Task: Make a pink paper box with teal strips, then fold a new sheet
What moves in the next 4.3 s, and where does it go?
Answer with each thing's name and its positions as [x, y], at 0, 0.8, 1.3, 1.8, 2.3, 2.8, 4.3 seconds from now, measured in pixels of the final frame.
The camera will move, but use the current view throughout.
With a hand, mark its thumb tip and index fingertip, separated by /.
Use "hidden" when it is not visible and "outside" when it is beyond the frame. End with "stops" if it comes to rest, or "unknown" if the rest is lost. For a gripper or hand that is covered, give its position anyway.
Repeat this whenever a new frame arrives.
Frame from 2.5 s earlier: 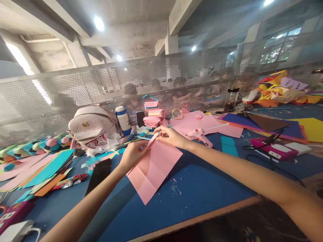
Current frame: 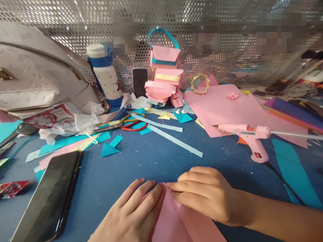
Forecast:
creased pink paper sheet: [174, 230] [177, 236] [180, 237] [179, 235] [179, 241] outside outside
left hand: [157, 217]/[167, 193] [156, 218]/[169, 200] outside/[178, 208] [159, 223]/[178, 207] outside/[179, 206] outside/[178, 213] [181, 207]/[173, 195]
right hand: [181, 194]/[174, 201] [178, 209]/[179, 203] [178, 205]/[177, 203] [177, 197]/[169, 192] [174, 196]/[168, 193] [184, 198]/[184, 202] [182, 205]/[181, 195]

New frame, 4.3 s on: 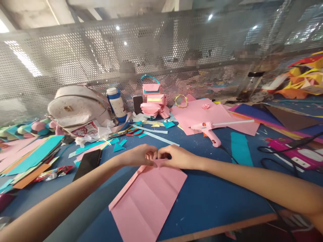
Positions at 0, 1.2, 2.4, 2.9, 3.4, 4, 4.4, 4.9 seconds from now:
creased pink paper sheet: [149, 198] [124, 194] [137, 170] [138, 167] stops
left hand: [158, 166]/[155, 163] [148, 160]/[152, 160] [157, 195]/[159, 186] unknown
right hand: [158, 164]/[160, 163] [158, 159]/[152, 161] [163, 173]/[163, 177] [166, 175]/[167, 178] [166, 174]/[165, 176] [160, 173]/[162, 175] [159, 172]/[163, 170] [159, 171]/[163, 168]

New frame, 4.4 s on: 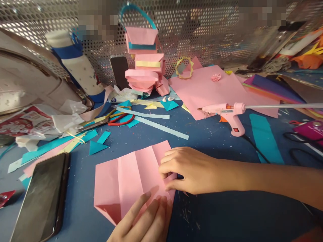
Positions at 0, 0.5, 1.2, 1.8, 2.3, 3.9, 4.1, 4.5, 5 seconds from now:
creased pink paper sheet: [134, 180] [133, 181] [135, 179] [136, 180] [138, 190] [135, 186] [135, 187] [138, 193] [141, 201]
left hand: [159, 218]/[168, 207] [159, 214]/[173, 202] [159, 207]/[172, 201] [170, 230]/[172, 204] [123, 221]/[128, 202] unknown
right hand: [167, 185]/[174, 184] [167, 185]/[174, 182] [177, 184]/[176, 189] [191, 173]/[176, 167] [163, 186]/[168, 178] [176, 202]/[166, 195] [175, 203]/[163, 190] [172, 194]/[167, 189] [194, 215]/[195, 210]

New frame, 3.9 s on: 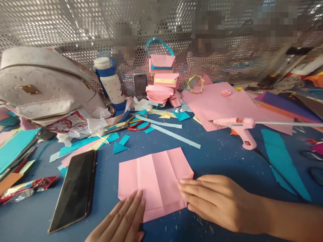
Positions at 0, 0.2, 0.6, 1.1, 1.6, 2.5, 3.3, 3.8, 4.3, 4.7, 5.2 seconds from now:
creased pink paper sheet: [154, 184] [155, 185] [157, 190] [161, 196] [161, 196] [153, 185] [153, 184] [156, 183] [157, 181] [160, 180] outside
right hand: [191, 201]/[181, 195] [191, 202]/[179, 190] [187, 195]/[182, 190] [209, 215]/[209, 213] [199, 215]/[197, 209] [184, 193]/[182, 185] [189, 188]/[185, 188] [206, 198]/[192, 193] [211, 178]/[196, 176] [213, 181]/[198, 178] [169, 178]/[169, 164]

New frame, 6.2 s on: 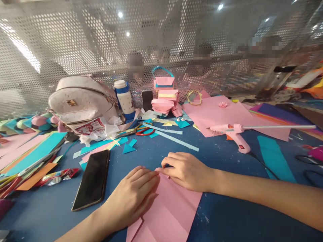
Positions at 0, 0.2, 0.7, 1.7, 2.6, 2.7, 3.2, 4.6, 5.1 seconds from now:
creased pink paper sheet: [166, 212] [166, 205] [168, 196] [171, 200] [160, 216] [168, 219] [162, 184] [165, 180] [167, 176]
left hand: [155, 192]/[165, 179] [156, 197]/[161, 175] [160, 203]/[162, 172] [153, 195]/[162, 171] [150, 173]/[154, 176] [154, 172]/[159, 173] [142, 164]/[150, 160] [140, 155]/[137, 161] [146, 162]/[142, 161]
right hand: [167, 175]/[161, 173] [167, 182]/[160, 173] [171, 169]/[170, 174] [183, 173]/[192, 179] [170, 171]/[167, 167] [170, 165]/[169, 168] [179, 153]/[182, 160] [183, 152]/[178, 153] [182, 152]/[177, 145]

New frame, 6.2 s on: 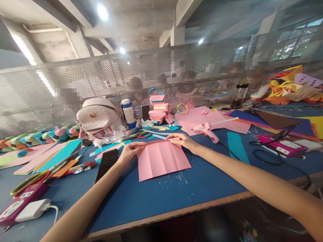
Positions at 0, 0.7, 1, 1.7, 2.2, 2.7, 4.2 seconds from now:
creased pink paper sheet: [163, 159] [164, 160] [165, 161] [165, 167] [165, 167] [164, 166] [165, 164]
left hand: [145, 147]/[145, 144] [146, 148]/[148, 145] [148, 149]/[149, 148] [147, 155]/[149, 153] [146, 156]/[150, 153] [150, 168]/[152, 164] [156, 168]/[159, 157]
right hand: [170, 141]/[167, 140] [170, 140]/[167, 139] [171, 139]/[170, 138] [170, 146]/[171, 147] [173, 149]/[170, 152] [171, 157]/[169, 153] [161, 158]/[153, 147]

